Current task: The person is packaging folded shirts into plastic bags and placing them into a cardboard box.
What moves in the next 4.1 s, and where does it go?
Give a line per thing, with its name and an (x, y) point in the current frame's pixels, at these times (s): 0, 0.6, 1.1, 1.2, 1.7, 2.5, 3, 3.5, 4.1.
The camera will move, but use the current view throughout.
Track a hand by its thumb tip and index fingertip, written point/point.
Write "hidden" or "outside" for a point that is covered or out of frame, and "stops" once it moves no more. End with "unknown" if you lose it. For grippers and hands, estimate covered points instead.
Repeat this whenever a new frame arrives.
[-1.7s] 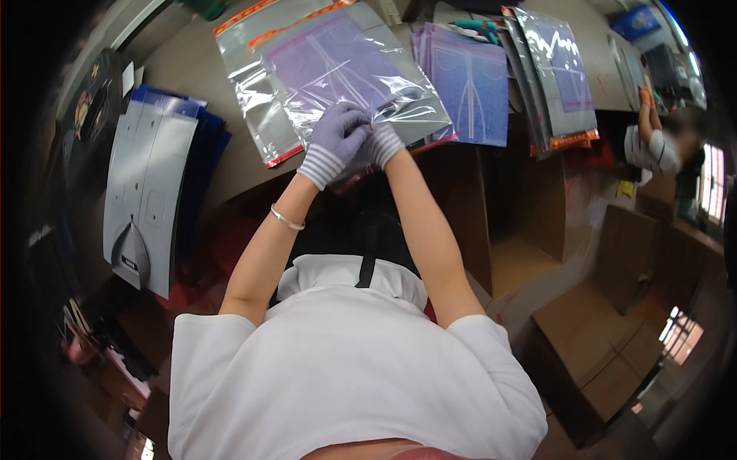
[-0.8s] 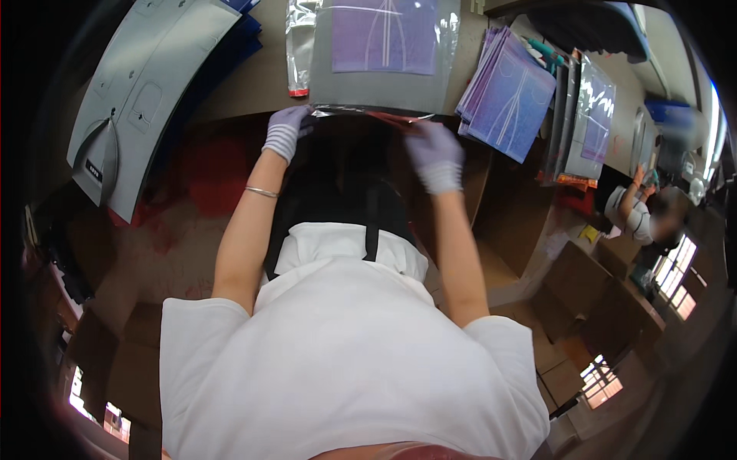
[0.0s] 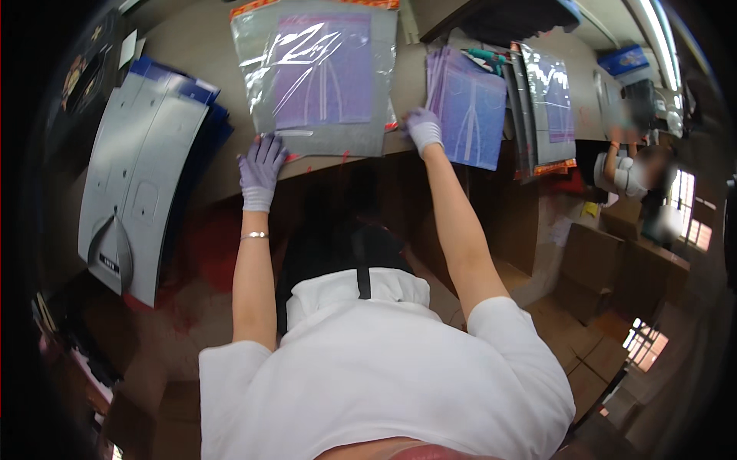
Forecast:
clear bag containing gray shirt and purple trousers: (326, 78) (511, 103) (560, 102) (560, 103) (556, 111) stops
clear plastic bag with orange header: (245, 58) (245, 58) (245, 58) (245, 58) (245, 58) (316, 71) stops
gray folded paper shirt: (138, 184) (138, 184) (138, 184) (138, 184) (129, 137) (482, 145) (393, 180) (387, 236) (394, 197)
left hand: (239, 151)/(265, 134) (239, 148)/(260, 134) (248, 159)/(241, 144) (210, 168)/(196, 152) (118, 206)/(111, 183) (316, 121)/(313, 121) (293, 76)/(289, 77) (315, 90)/(300, 89) (264, 139)/(258, 137)
right hand: (403, 115)/(401, 116) (566, 151)/(572, 144) (553, 121)/(555, 118) (541, 116)/(545, 111) (485, 94)/(409, 115) (495, 224)/(503, 219) (445, 264)/(447, 249) (469, 275)/(472, 262) (453, 247)/(451, 237)

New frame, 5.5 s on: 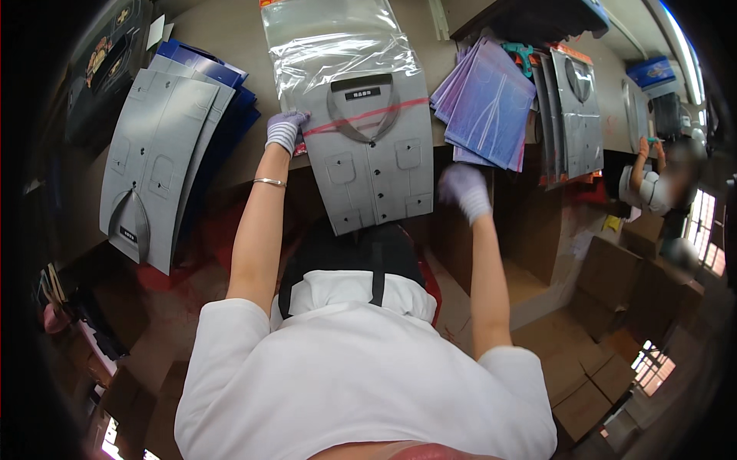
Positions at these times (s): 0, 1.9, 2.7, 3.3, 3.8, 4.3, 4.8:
clear plastic bag with orange header: (346, 63) (464, 56) (383, 78) (396, 64) (393, 95) (393, 108) (390, 109)
gray folded paper shirt: (372, 155) (458, 67) (381, 85) (398, 68) (394, 132) (399, 140) (393, 141)
purple folded paper trousers: (491, 103) hidden (491, 108) (435, 191) (384, 72) (390, 86) (386, 88)
left hand: (304, 115)/(300, 116) (342, 93)/(339, 70) (370, 129)/(376, 115) (403, 107)/(401, 106) (387, 139)/(383, 134) (336, 173)/(343, 182) (333, 176)/(336, 176)
right hand: (440, 184)/(440, 183) (518, 148)/(518, 129) (486, 149)/(466, 172) (460, 249)/(452, 255) (408, 137)/(399, 138) (351, 189)/(351, 177) (343, 182)/(345, 173)

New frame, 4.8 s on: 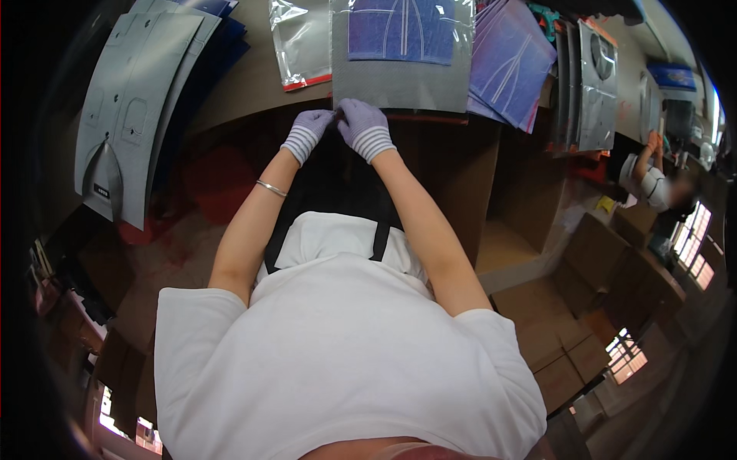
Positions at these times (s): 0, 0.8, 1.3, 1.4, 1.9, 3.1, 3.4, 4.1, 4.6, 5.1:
clear plastic bag with orange header: (402, 48) (397, 44) (387, 18) (387, 18) (588, 110) (610, 79) stops
gray folded paper shirt: (401, 83) (392, 87) (369, 75) (369, 75) (625, 168) hidden hidden hidden hidden hidden
purple folded paper trousers: (401, 26) (398, 23) outside outside (581, 109) (618, 94) stops
clear plastic bag with orange header: (302, 40) (302, 40) (302, 40) (302, 40) (302, 40) (302, 40) (302, 40) outside outside outside
gray folded paper shirt: (132, 113) (132, 113) (132, 113) (132, 113) (132, 113) (180, 103) (257, 30) (483, 103) (471, 118) (391, 146)
left hand: (330, 114)/(333, 115) (334, 113)/(347, 124) (258, 64)/(289, 52) (268, 64)/(293, 54) (268, 60)/(293, 51) (242, 168)/(232, 151) (326, 179)/(327, 166) (365, 14)/(363, 21) outside (326, 39)/(317, 36)
right hand: (341, 121)/(344, 111) (474, 235)/(482, 228) (453, 84)/(444, 84) (469, 46)/(470, 47) (640, 179)/(642, 166) (326, 34)/(289, 73) (366, 49)/(362, 39) (490, 204)/(498, 193) (511, 204)/(517, 192) (449, 195)/(447, 183)

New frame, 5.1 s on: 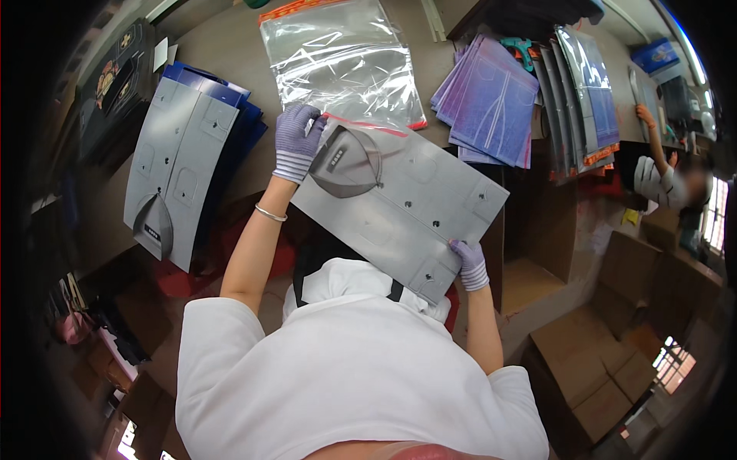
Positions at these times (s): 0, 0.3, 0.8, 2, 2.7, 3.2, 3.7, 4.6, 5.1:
clear plastic bag with orange header: (343, 67) (329, 64) (330, 50) (325, 54) (328, 36) (347, 42) (344, 67) (394, 129) (363, 74)
gray folded paper shirt: (397, 205) (421, 190) (430, 157) (446, 136) (450, 113) (435, 131) (385, 146) (399, 138) (364, 77)
left hand: (325, 119)/(318, 117) (321, 136)/(318, 129) (333, 94)/(328, 85) (328, 103)/(323, 97) (334, 63)/(331, 59) (337, 100)/(335, 91) (314, 103)/(304, 111) (353, 232)/(356, 231) (365, 221)/(370, 220)
right hand: (455, 241)/(454, 230) (466, 247)/(473, 232) (476, 207)/(481, 192) (472, 198)/(480, 186) (489, 165)/(493, 156) (465, 192)/(471, 180) (461, 115)/(460, 113) (465, 202)/(465, 194) (378, 163)/(370, 154)

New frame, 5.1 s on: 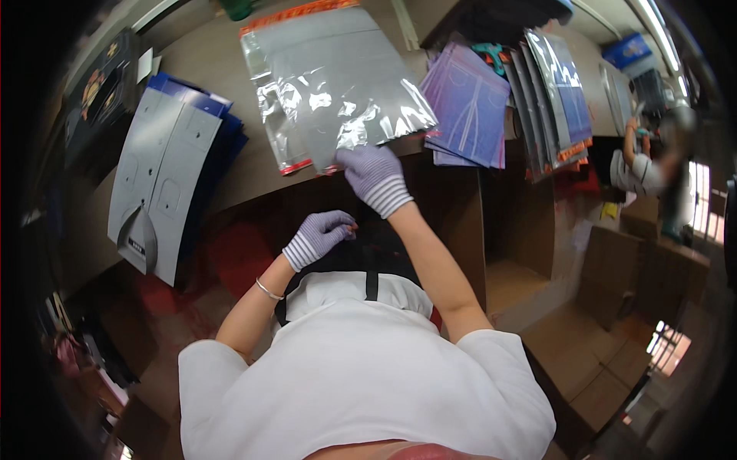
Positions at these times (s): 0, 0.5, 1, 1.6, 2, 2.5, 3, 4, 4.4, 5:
clear plastic bag with orange header: (343, 83) (342, 86) (364, 76) (344, 89) (348, 105) (316, 108) (324, 111) (309, 131) (302, 118) (324, 78)
gray folded paper shirt: (343, 86) (341, 92) (363, 81) (346, 92) (347, 61) (334, 141) (342, 142) (322, 153) (313, 150) (322, 136)
purple folded paper trousers: (472, 109) (470, 119) (429, 188) (391, 203) (344, 121) (311, 90) (319, 93) (309, 108) (302, 96) (319, 67)
left hand: (347, 226)/(352, 226) (346, 139)/(346, 131) (369, 117)/(365, 116) (358, 127)/(355, 125) (352, 147)/(351, 141) (317, 153)/(315, 149) (295, 190)/(307, 191) (287, 191)/(293, 193) (272, 187)/(292, 183) (231, 176)/(245, 159)
right hand: (358, 169)/(350, 160) (470, 169)/(457, 179) (432, 242)/(425, 251) (409, 258)/(400, 257) (370, 165)/(367, 165) (355, 160)/(353, 161) (312, 198)/(311, 191) (335, 196)/(337, 186) (406, 226)/(399, 218) (355, 89)/(364, 85)

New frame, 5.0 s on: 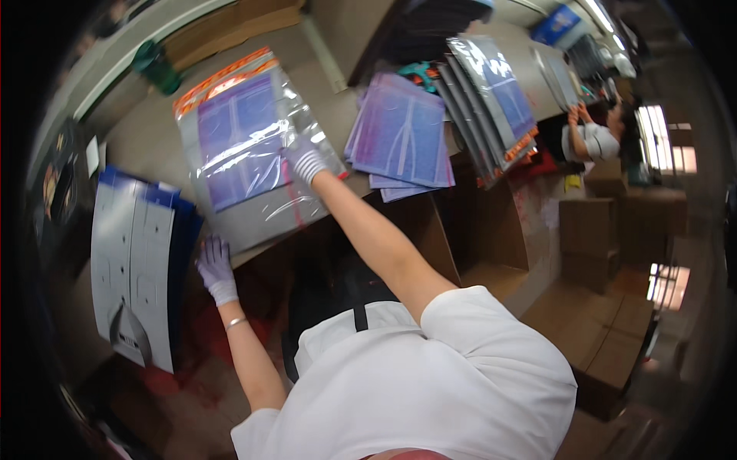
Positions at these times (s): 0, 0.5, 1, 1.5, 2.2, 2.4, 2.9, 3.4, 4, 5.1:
clear plastic bag with orange header: (248, 155) (544, 90) (480, 82) (486, 96) stops
gray folded paper shirt: (263, 213) (547, 95) (483, 84) (488, 101) stops
purple folded paper trousers: (242, 141) (545, 104) hidden hidden hidden hidden hidden hidden hidden hidden
gray folded paper shirt: (132, 270) (132, 270) (125, 286) (305, 193) (402, 177) (407, 199) (398, 236) (392, 234) (345, 261) (341, 252)
clear plastic bag with orange header: (317, 132) (317, 132) (317, 132) (317, 132) (248, 154) (246, 156) (251, 156) (247, 159) (242, 146) (246, 152)
left hand: (192, 265)/(201, 245) (198, 267)/(204, 251) (163, 286)/(144, 277) (318, 299)/(330, 290) (257, 202)/(258, 204) (257, 197)/(258, 201) (257, 197)/(256, 199) (221, 173)/(211, 172) (233, 209)/(224, 201) (219, 236)/(215, 235)
right hand: (281, 153)/(289, 146) (578, 127)/(578, 116) (476, 107)/(477, 92) (447, 177)/(410, 183) (432, 249)/(434, 239) (453, 283)/(451, 275) (446, 305)/(447, 294) (451, 288)/(453, 278) (413, 286)/(406, 267) (400, 294)/(396, 275)

